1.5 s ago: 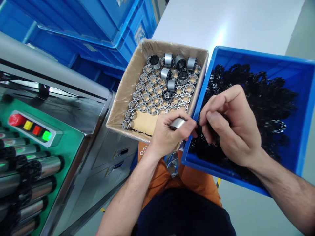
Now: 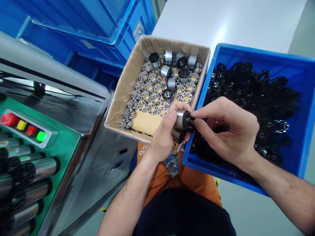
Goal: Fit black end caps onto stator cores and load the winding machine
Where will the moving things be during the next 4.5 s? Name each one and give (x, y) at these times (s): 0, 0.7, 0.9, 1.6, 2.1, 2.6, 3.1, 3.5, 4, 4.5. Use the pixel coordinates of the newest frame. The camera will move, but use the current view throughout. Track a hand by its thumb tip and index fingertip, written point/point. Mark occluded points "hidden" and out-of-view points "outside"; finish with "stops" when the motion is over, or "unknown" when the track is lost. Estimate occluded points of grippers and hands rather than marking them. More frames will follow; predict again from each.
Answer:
steel stator core: (180, 120) (184, 120) (184, 122) (174, 120) (155, 134) stops
steel stator core: (177, 135) (181, 138) (181, 138) hidden hidden (177, 112) (173, 122) (165, 116) (169, 122) (183, 122)
black plastic end cap: hidden hidden hidden hidden hidden hidden (183, 122) (174, 115) (177, 125) (189, 122)
left hand: (178, 105)/(189, 116) (180, 109)/(201, 114) (179, 110)/(201, 113) (190, 125)/(188, 114) (160, 94)/(159, 102) (172, 89)/(185, 109) (196, 121)/(189, 115) (190, 110)/(176, 112) (200, 138)/(182, 120) (180, 111)/(189, 106)
right hand: (195, 117)/(189, 119) (193, 121)/(193, 124) (194, 122)/(192, 126) (199, 115)/(199, 114) (204, 145)/(204, 138) (213, 114)/(210, 112) (190, 144)/(198, 128) (193, 109)/(199, 106) (191, 119)/(189, 111) (195, 117)/(186, 117)

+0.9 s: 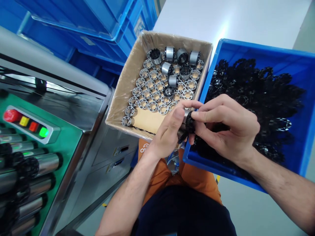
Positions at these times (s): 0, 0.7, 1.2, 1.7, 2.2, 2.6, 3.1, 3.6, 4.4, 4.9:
steel stator core: (186, 119) (175, 117) (156, 131) stops
steel stator core: (182, 135) hidden hidden (179, 109) (175, 119) (166, 112) (170, 118) (184, 118) (185, 122) (178, 107)
black plastic end cap: (190, 122) (184, 118) hidden hidden hidden hidden hidden hidden hidden hidden
black plastic end cap: hidden hidden hidden hidden (184, 119) (175, 111) (178, 121) (191, 119) (191, 123) (183, 121)
left hand: (181, 106)/(203, 110) (192, 122)/(190, 110) (162, 90)/(160, 98) (174, 85)/(187, 106) (198, 118)/(191, 112) (192, 106)/(178, 109) (202, 134)/(183, 116) (181, 107)/(190, 102) (186, 115)/(195, 100) (177, 90)/(181, 90)
right hand: (196, 119)/(193, 123) (201, 112)/(201, 111) (205, 143)/(205, 136) (215, 112)/(212, 109) (192, 140)/(200, 124) (195, 105)/(201, 103) (193, 115)/(191, 107) (197, 114)/(187, 113) (194, 116)/(182, 117) (188, 126)/(189, 110)

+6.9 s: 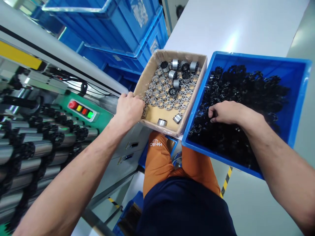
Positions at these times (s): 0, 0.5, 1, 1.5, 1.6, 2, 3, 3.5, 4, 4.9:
steel stator core: hidden (160, 80) (174, 100) (176, 102) (176, 102) (177, 103) (178, 106) (173, 105) (173, 110) (175, 101)
steel stator core: hidden (165, 91) (173, 112) (178, 116) (178, 115) (177, 116) (177, 119) hidden hidden (174, 116)
black plastic end cap: hidden hidden (192, 102) (184, 105) (183, 105) (184, 106) (184, 108) (174, 112) hidden hidden
black plastic end cap: hidden hidden hidden hidden hidden hidden hidden (195, 96) (181, 98) (180, 100)
left hand: (139, 108)/(139, 111) (169, 89)/(166, 83) (172, 87)/(181, 100) (175, 91)/(189, 95) (174, 92)/(191, 96) (176, 95)/(189, 101) (178, 95)/(193, 99) (191, 110)/(183, 111) (197, 116)/(185, 114) (174, 92)/(188, 95)
right hand: (212, 120)/(211, 118) (214, 105)/(207, 103) (192, 101)/(186, 94) (188, 102)/(181, 101) (189, 103)/(179, 104) (189, 103)/(182, 106) (190, 105)/(182, 107) (217, 91)/(196, 90) (185, 109)/(180, 93) (181, 114)/(183, 97)

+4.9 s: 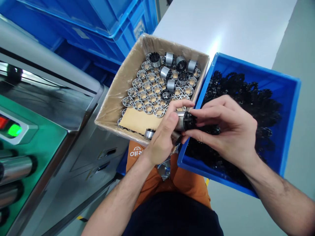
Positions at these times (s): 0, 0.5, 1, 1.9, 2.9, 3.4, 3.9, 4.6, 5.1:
steel stator core: (180, 121) (181, 123) (154, 118) (138, 126) stops
steel stator core: (175, 137) (177, 138) (176, 129) (175, 116) (174, 118) (172, 118) (175, 123) (173, 122) (179, 125)
black plastic end cap: (189, 121) (191, 123) (147, 118) (137, 125) stops
black plastic end cap: hidden hidden hidden hidden hidden hidden (203, 119) (179, 122) (181, 120)
left hand: (179, 106)/(192, 108) (185, 114)/(193, 105) (167, 123)/(163, 115) (177, 87)/(181, 106) (182, 90)/(185, 109) (182, 90)/(185, 110) (205, 132)/(192, 116) (178, 110)/(183, 121) (181, 109)/(194, 107)
right hand: (184, 135)/(191, 114) (184, 138)/(193, 115) (220, 92)/(233, 72) (222, 100)/(228, 103) (229, 115)/(224, 110) (225, 109)/(223, 97) (209, 140)/(207, 109) (183, 147)/(194, 135) (178, 142)/(181, 121)

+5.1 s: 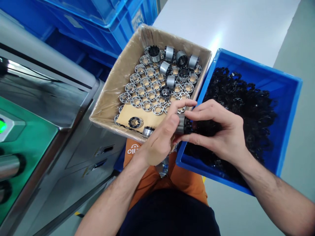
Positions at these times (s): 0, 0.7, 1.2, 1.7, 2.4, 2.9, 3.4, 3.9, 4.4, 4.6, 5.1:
steel stator core: (180, 123) (177, 112) (179, 117) (177, 118) (175, 121) (140, 120) (118, 120) stops
steel stator core: hidden hidden hidden hidden hidden hidden (128, 85) (192, 107) (186, 114) (185, 116) (188, 121)
steel stator core: hidden hidden hidden hidden hidden hidden hidden (178, 125) (180, 132) (181, 133) (183, 136)
black plastic end cap: (188, 125) (208, 114) (191, 118) (188, 119) (169, 120) hidden hidden hidden hidden hidden hidden
black plastic end cap: hidden hidden hidden hidden hidden hidden (209, 112) (207, 117) (189, 118) (190, 119) (192, 122)
left hand: (183, 107)/(195, 105) (190, 107)/(184, 94) (180, 101)/(192, 102) (181, 104)/(192, 101) (187, 124)/(183, 111) (134, 108)/(133, 104) (120, 93)/(125, 88) (181, 84)/(188, 97) (179, 96)/(193, 104) (177, 100)/(196, 109) (183, 108)/(196, 112)
right hand: (178, 141)/(182, 119) (198, 118)/(204, 92) (183, 139)/(200, 125) (179, 137)/(188, 108) (187, 131)/(193, 111) (202, 114)/(208, 105) (203, 122)/(207, 106) (197, 136)/(205, 108) (188, 131)/(189, 116) (189, 130)/(187, 122) (191, 135)/(188, 131)

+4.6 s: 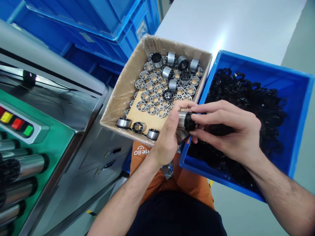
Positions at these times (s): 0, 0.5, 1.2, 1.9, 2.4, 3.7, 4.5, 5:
steel stator core: (182, 119) (185, 124) (183, 122) (182, 120) (183, 123) (133, 109) stops
steel stator core: (182, 135) (183, 138) (182, 137) (180, 136) hidden (177, 118) (183, 123) (177, 121)
black plastic end cap: hidden hidden (205, 125) (190, 122) (194, 128) (134, 113) stops
black plastic end cap: hidden hidden hidden hidden hidden (183, 118) (189, 124) (179, 120)
black plastic end cap: hidden hidden hidden hidden hidden (202, 121) (195, 125) (201, 121)
left hand: (176, 104)/(197, 111) (182, 111)/(196, 114) unknown
right hand: (189, 132)/(187, 125) (191, 136)/(187, 133) (192, 144)/(202, 117) (189, 137)/(192, 114) (188, 143)/(193, 124) (192, 137)/(197, 112) (186, 138)/(186, 118) (190, 142)/(195, 114)

